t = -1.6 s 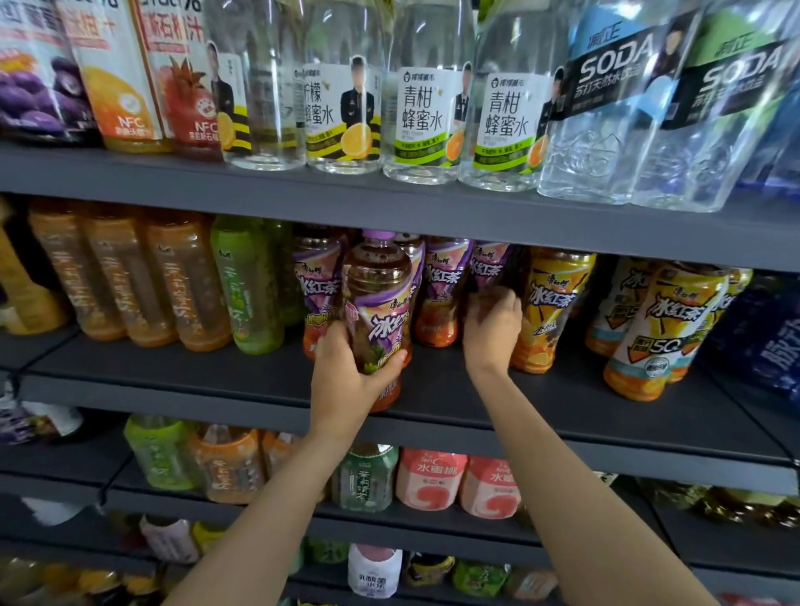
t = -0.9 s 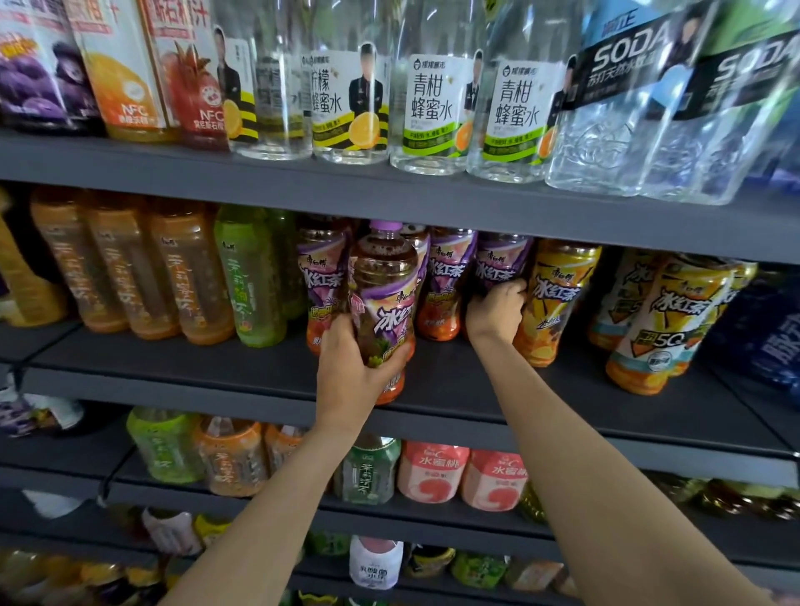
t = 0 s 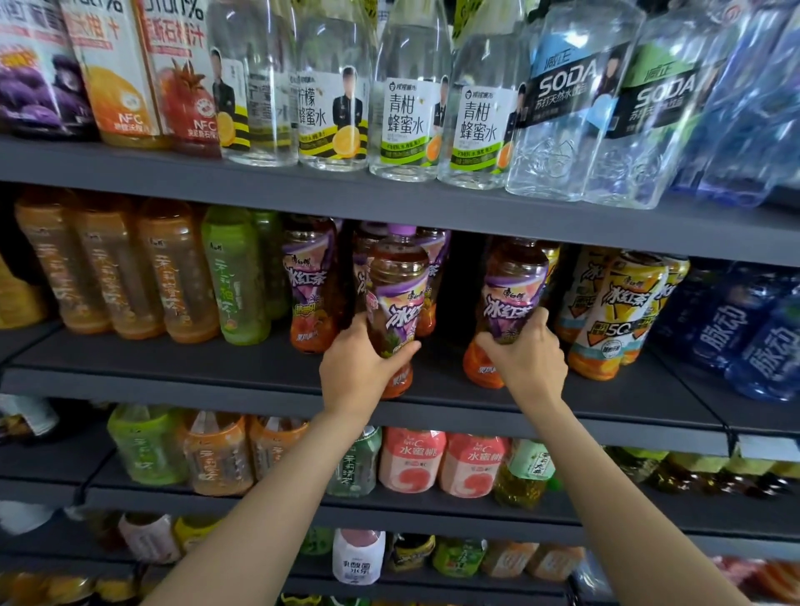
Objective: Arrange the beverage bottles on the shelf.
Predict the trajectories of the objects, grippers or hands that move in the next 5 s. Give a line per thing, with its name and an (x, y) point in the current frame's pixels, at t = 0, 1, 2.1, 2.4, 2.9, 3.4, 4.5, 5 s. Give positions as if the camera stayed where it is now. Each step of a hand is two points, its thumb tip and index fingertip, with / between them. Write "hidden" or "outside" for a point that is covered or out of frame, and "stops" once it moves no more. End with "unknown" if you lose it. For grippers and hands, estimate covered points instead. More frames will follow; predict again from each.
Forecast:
purple-label iced tea bottle: (396, 312) (432, 295) (411, 314) (366, 310) (367, 308) (372, 308) (430, 275) hidden
purple-label iced tea bottle: (311, 285) (311, 285) (311, 285) (311, 285) (311, 285) (311, 285) (311, 285) (236, 302)
purple-label iced tea bottle: (506, 312) (510, 314) (511, 313) (511, 313) (511, 313) (511, 313) (458, 318) (435, 295)
left hand: (416, 336)/(370, 317) (435, 339)/(410, 302) (415, 364)/(392, 321) (372, 361)/(349, 315) (370, 361)/(349, 313) (375, 361)/(356, 315) (440, 350)/(414, 309) (242, 322)/(227, 284)
right hand: (481, 331)/(526, 325) (488, 334)/(527, 326) (443, 342)/(457, 308) (425, 318)/(448, 298) (431, 321)/(441, 299) (429, 341)/(449, 312) (425, 365)/(458, 345) (287, 334)/(337, 302)

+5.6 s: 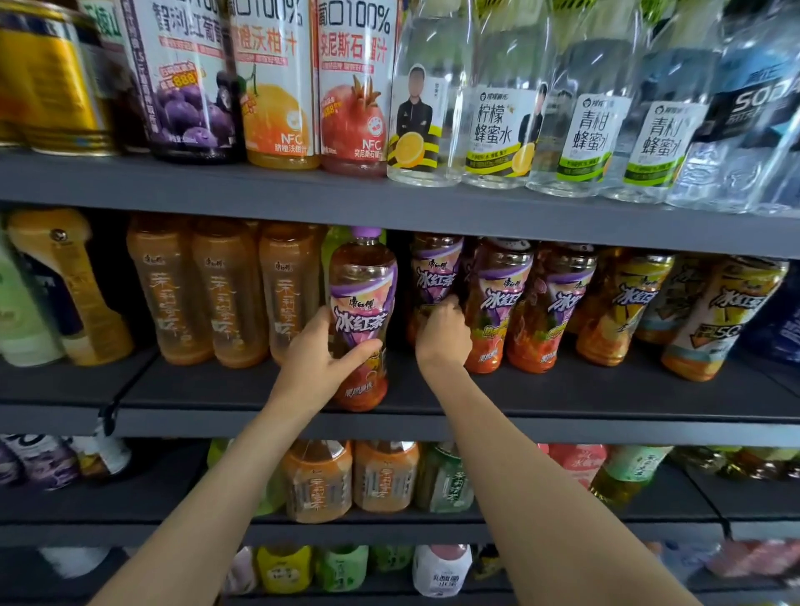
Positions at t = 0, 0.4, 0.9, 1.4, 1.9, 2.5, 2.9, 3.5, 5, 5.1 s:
purple-label iced tea bottle: (361, 319) (374, 317) (429, 307) (431, 306) (432, 306) (340, 314) (347, 314) (421, 304) (443, 306) (443, 306)
purple-label iced tea bottle: (495, 304) (495, 304) (492, 302) (496, 307) (505, 304) (506, 306) (506, 306) (505, 303) (439, 327) (433, 327)
purple-label iced tea bottle: (434, 287) (434, 288) hidden hidden hidden (432, 286) (432, 286) (453, 271) hidden hidden
left hand: (379, 339)/(353, 300) (390, 339)/(361, 303) (445, 316)/(413, 285) (448, 347)/(416, 315) (449, 345)/(410, 326) (363, 366)/(321, 330) (369, 363)/(326, 331) (436, 344)/(393, 319) (462, 352)/(419, 328) (457, 352)/(415, 326)
right hand: (439, 321)/(453, 301) (440, 332)/(456, 294) (469, 332)/(498, 323) (466, 339)/(501, 329) (476, 334)/(511, 327) (425, 310)/(444, 303) (423, 310)/(444, 302) (478, 341)/(510, 324) (485, 346)/(487, 326) (471, 330)/(493, 310)

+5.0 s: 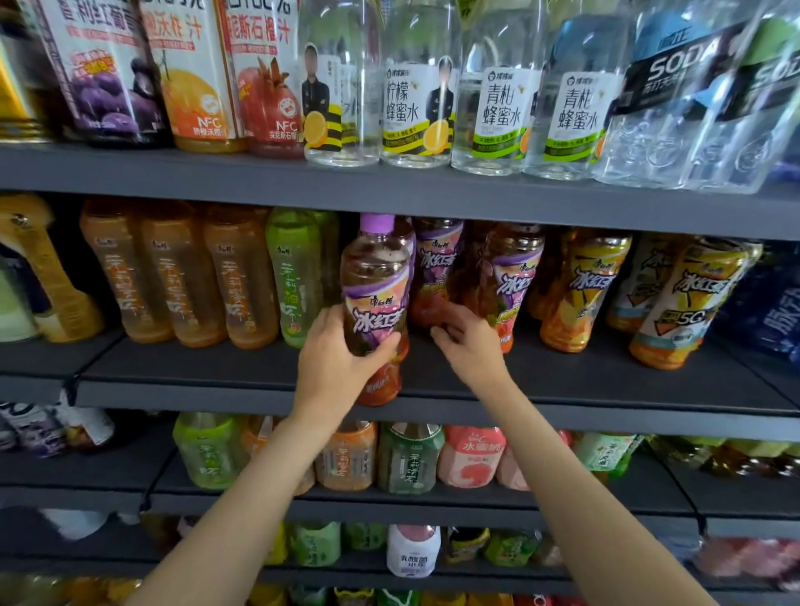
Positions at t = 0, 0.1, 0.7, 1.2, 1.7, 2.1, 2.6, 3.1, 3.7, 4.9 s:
purple-label iced tea bottle: (406, 247) (406, 247) (406, 247) (406, 247) (406, 247) (406, 247) (406, 247) (406, 247) (406, 247) (386, 289)
purple-label iced tea bottle: (376, 309) (370, 308) (372, 309) (442, 308) (449, 290) stops
purple-label iced tea bottle: (510, 287) (510, 287) (510, 287) (508, 289) (506, 293) (506, 291) (506, 294) (482, 310) (483, 311) (504, 294)
left hand: (394, 332)/(358, 309) (389, 332)/(354, 307) (392, 332)/(354, 305) (457, 324)/(408, 288) (457, 336)/(425, 299) (453, 343)/(420, 311) (455, 347)/(429, 315) (502, 339)/(457, 318) (498, 341)/(456, 319) (404, 348)/(355, 320)
right hand: (432, 329)/(437, 310) (424, 314)/(451, 294) (443, 318)/(457, 301) (492, 331)/(526, 302) (478, 339)/(519, 324) (475, 343)/(520, 329) (473, 349)/(518, 334) (511, 349)/(511, 332) (486, 310)/(506, 299) (485, 347)/(508, 327)

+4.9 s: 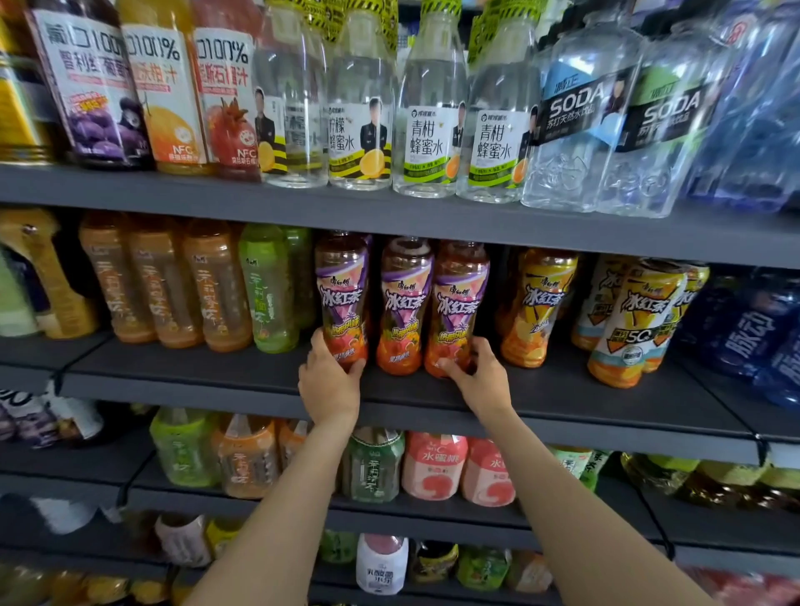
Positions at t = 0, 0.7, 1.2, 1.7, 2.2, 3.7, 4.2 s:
yellow-label iced tea bottle: (539, 309) (539, 309) (539, 309) (539, 309) (533, 306) (522, 313) (510, 315)
left hand: (361, 356)/(318, 328) (359, 358)/(319, 331) (355, 362)/(313, 337) (534, 345)/(512, 312) (552, 341)/(515, 330) (539, 351)/(507, 334) (528, 351)/(494, 333)
right hand: (437, 358)/(465, 340) (439, 358)/(465, 340) (443, 357)/(464, 337) (551, 362)/(559, 347) (574, 381)/(566, 358) (540, 350)/(532, 312) (541, 358)/(531, 313)

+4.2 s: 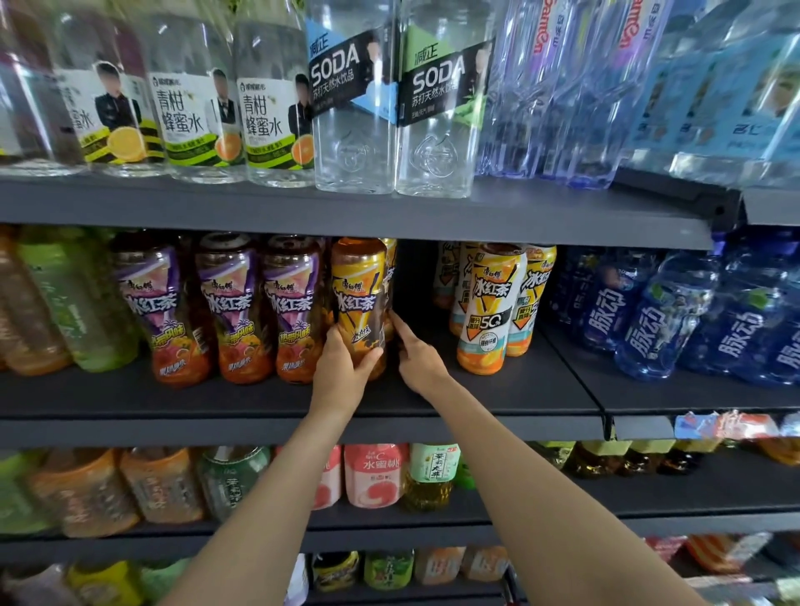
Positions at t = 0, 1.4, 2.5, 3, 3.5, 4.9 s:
white-and-yellow iced tea bottle: (490, 309) (429, 312) (421, 309) (451, 302) (459, 299) (463, 300)
white-and-yellow iced tea bottle: (531, 297) (531, 297) (531, 297) (534, 292) (527, 300) (474, 321)
white-and-yellow iced tea bottle: (445, 275) (445, 275) (445, 275) (445, 275) hidden (509, 282)
left hand: (379, 345)/(348, 328) (457, 339)/(411, 306) (452, 338)/(410, 309) (471, 360)/(427, 333) (477, 351)/(435, 328) (495, 358)/(450, 340)
right hand: (403, 350)/(392, 304) (464, 346)/(486, 309) (465, 334)/(484, 311) (506, 338)/(536, 316) (497, 355)/(532, 333) (490, 318)/(522, 307)

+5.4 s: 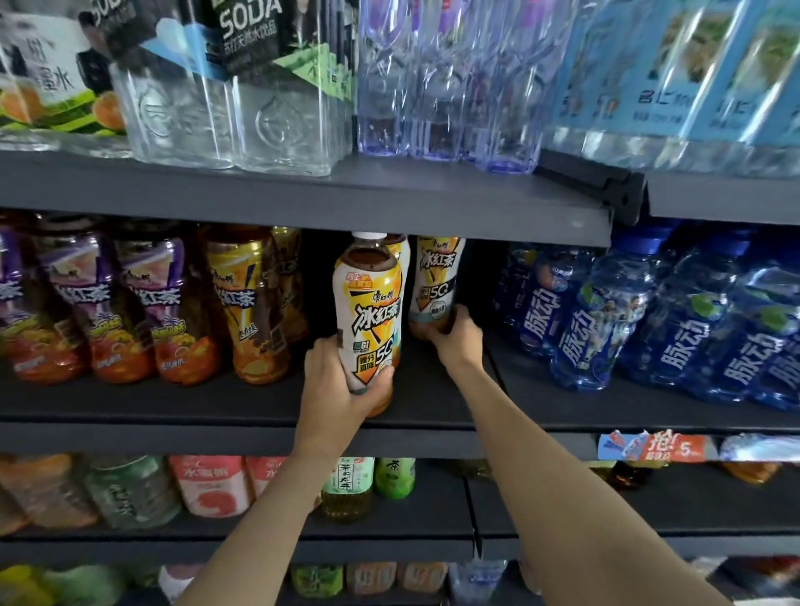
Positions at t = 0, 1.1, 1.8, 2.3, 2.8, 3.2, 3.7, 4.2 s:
white-and-yellow iced tea bottle: (369, 321) (336, 324) (327, 319) stops
white-and-yellow iced tea bottle: (399, 273) (399, 273) (399, 273) (439, 262) (433, 266) (428, 264) (427, 268) hidden
white-and-yellow iced tea bottle: (435, 286) (435, 282) (493, 291) (495, 295) (495, 295) (495, 295) (494, 292) (443, 279)
left hand: (391, 371)/(358, 343) (359, 377)/(316, 357) (352, 374)/(306, 353) stops
right hand: (421, 326)/(449, 309) (411, 330)/(451, 306) (464, 343)/(509, 324) (422, 283)/(439, 280) (416, 299)/(449, 285) (414, 321)/(415, 311) (472, 336)/(515, 315) (423, 325)/(451, 313)

